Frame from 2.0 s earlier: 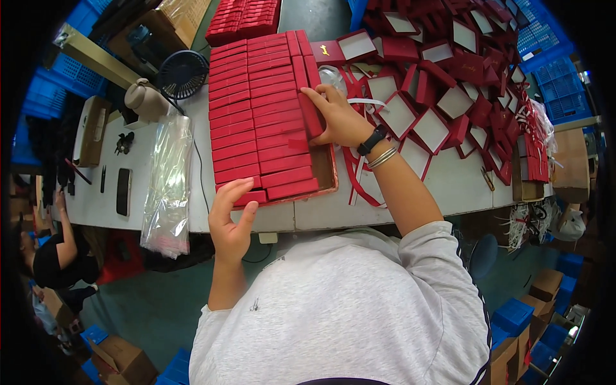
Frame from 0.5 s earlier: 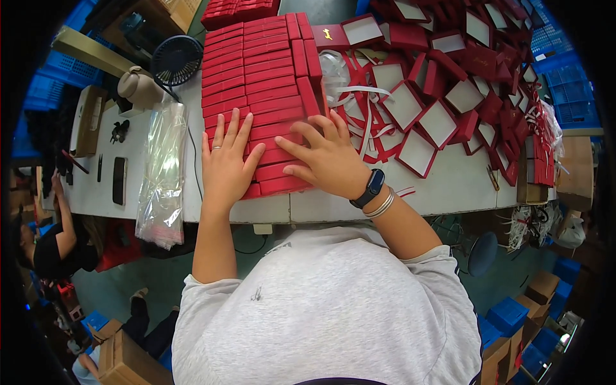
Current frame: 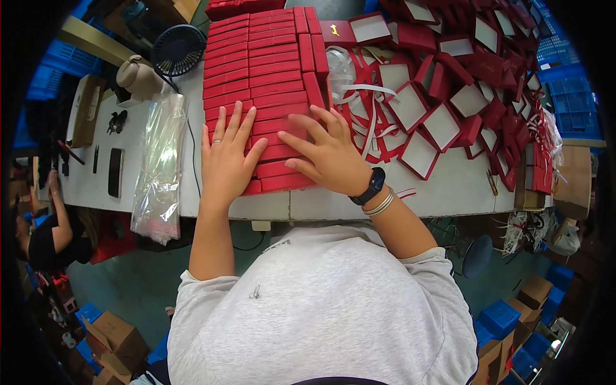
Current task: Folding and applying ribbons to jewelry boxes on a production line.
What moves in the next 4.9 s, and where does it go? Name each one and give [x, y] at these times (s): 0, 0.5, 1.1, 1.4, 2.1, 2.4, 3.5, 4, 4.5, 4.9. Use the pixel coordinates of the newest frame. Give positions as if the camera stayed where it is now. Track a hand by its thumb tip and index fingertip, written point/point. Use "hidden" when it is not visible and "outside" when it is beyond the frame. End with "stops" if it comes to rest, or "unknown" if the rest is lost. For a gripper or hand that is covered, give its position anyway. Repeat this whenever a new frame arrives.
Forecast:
right hand: [291, 163]/[286, 137] [296, 157]/[290, 124] [288, 152]/[280, 113] [282, 136]/[279, 94] [261, 97]/[268, 59] [290, 98]/[285, 48] outside [326, 165]/[322, 148] [279, 170]/[302, 142] [295, 177]/[311, 140]

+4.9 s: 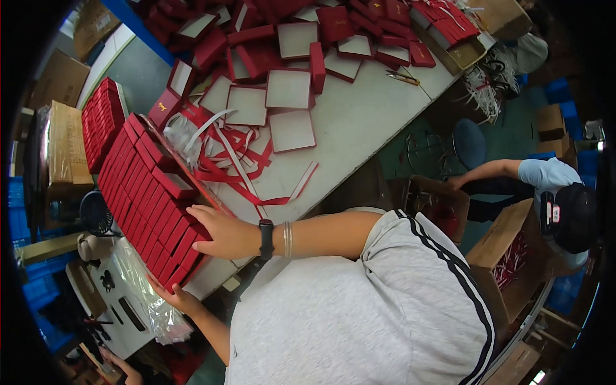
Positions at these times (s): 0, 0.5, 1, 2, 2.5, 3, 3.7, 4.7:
red jewelry box lid: [292, 130] [303, 135] [276, 246] [273, 241] [265, 181] [273, 180] stops
red ribbon strip: [273, 201] [273, 201] [273, 201] [291, 182] [458, 203] [361, 230] [396, 225] [343, 229]
left hand: [173, 286]/[147, 274] [228, 262]/[197, 248] [265, 280]/[254, 245] [281, 261]/[245, 220] [261, 185]/[236, 172] [353, 240]/[354, 230] [325, 225]/[325, 223] [333, 236]/[332, 233]
right hand: [200, 244]/[196, 207] [307, 162]/[308, 152] [305, 268]/[303, 261] [340, 168]/[337, 164] [514, 206]/[512, 199] [372, 230]/[368, 231] [350, 234]/[350, 225] [356, 218]/[353, 214]

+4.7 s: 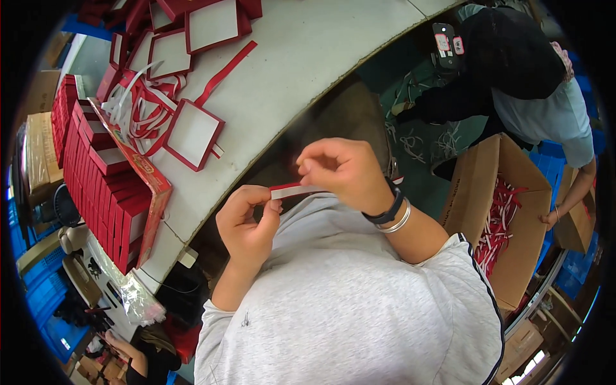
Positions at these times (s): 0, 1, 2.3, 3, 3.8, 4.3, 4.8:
red jewelry box lid: [193, 134] [193, 134] [187, 133] [202, 181] [211, 186] [209, 202] [154, 216]
red ribbon strip: [294, 190] [221, 243] [433, 207] [265, 265] [251, 225] [258, 219] [242, 204]
white ribbon backing strip: [298, 192] [406, 178] hidden hidden hidden hidden hidden
left hand: [276, 201]/[273, 196] [117, 303]/[119, 299] [211, 143]/[199, 136] [187, 242]/[174, 190] [218, 231]/[190, 206] [252, 226]/[208, 203] [184, 263]/[140, 251]
right hand: [307, 172]/[302, 167] [416, 185]/[415, 188] unknown

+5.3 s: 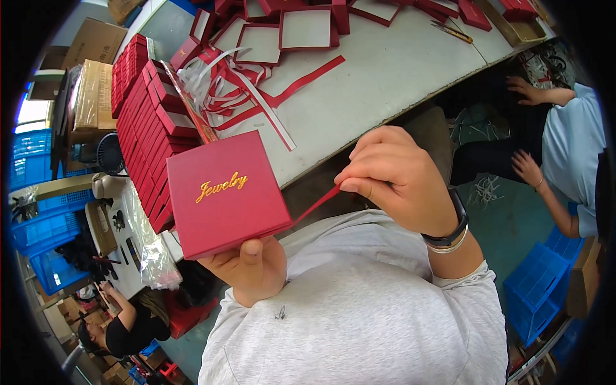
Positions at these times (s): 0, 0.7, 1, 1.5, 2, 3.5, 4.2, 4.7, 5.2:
red jewelry box lid: [228, 193] [245, 192] [241, 194] [272, 176] [272, 159] [267, 170] [278, 171] [278, 169] [282, 164]
red ribbon strip: [318, 204] [299, 191] [317, 156] [341, 152] [337, 162] [331, 150] [336, 151] [330, 152] [327, 145]
left hand: [243, 246]/[206, 223] [231, 254]/[231, 211] [199, 260]/[207, 211] [208, 195]/[224, 176] [222, 188]/[252, 151] [228, 207]/[246, 172] [219, 194]/[239, 164] [221, 190]/[240, 163] [226, 183]/[243, 156]
right hand: [345, 190]/[348, 182] [306, 186]/[311, 177] [319, 167]/[334, 157] [338, 165]/[347, 157] [319, 185]/[320, 173] [321, 163]/[334, 153] [341, 156]/[349, 152] [341, 144]/[351, 141] [334, 137]/[344, 134]

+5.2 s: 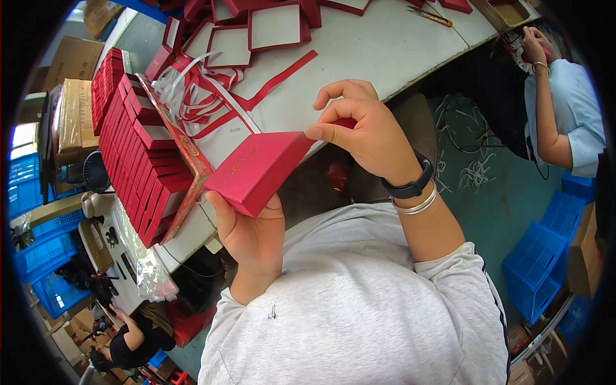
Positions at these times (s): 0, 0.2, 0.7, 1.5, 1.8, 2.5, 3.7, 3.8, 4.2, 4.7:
red jewelry box lid: [258, 171] [258, 176] [254, 173] [206, 201] [219, 175] [263, 164] [269, 154] [269, 150] [242, 149] [256, 115]
red ribbon strip: [303, 147] [300, 160] [281, 172] [297, 195] [305, 169] [310, 148] [288, 193] [280, 188] [288, 186] [305, 173]
left hand: [204, 196]/[219, 167] [199, 197]/[215, 172] [205, 204]/[239, 192] [261, 239]/[227, 207] [237, 223]/[221, 181] [221, 200]/[249, 167] [264, 203]/[295, 143] [271, 200]/[297, 140] [262, 209]/[254, 156] [243, 181]/[263, 118]
right hand: [310, 139]/[320, 133] [309, 149]/[316, 144] [300, 175]/[307, 173] [331, 179]/[330, 164] [353, 138]/[354, 129] [330, 120]/[332, 117] [294, 195]/[294, 185] [295, 192]/[294, 180] [300, 198]/[293, 182] [327, 175]/[343, 118]

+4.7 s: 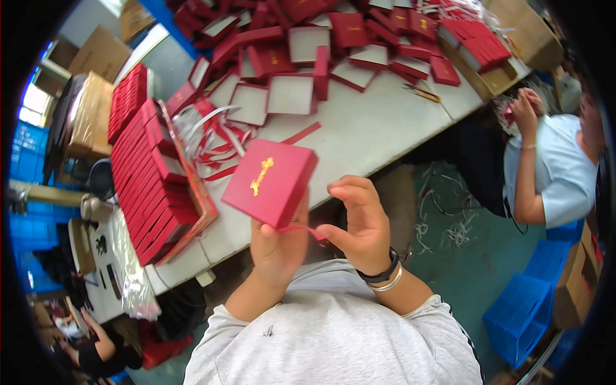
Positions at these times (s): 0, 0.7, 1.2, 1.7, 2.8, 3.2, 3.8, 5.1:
red jewelry box lid: [269, 181] [293, 182] [294, 185] [290, 180] [167, 151] [178, 155] hidden hidden
red ribbon strip: [300, 229] [325, 220] [317, 217] hidden hidden hidden hidden hidden
left hand: [254, 229]/[273, 183] [288, 243]/[307, 191] [285, 241]/[304, 199] [292, 230]/[305, 190] [167, 223]/[144, 205] [169, 221]/[149, 206] [186, 178]/[161, 146] [167, 178]/[151, 151]
right hand: [316, 233]/[332, 191] [310, 228]/[332, 198] [302, 235]/[301, 194] [331, 191]/[310, 186] [161, 124]/[164, 132] [165, 137]/[172, 136] [227, 147]/[232, 144] [394, 120]/[394, 117]

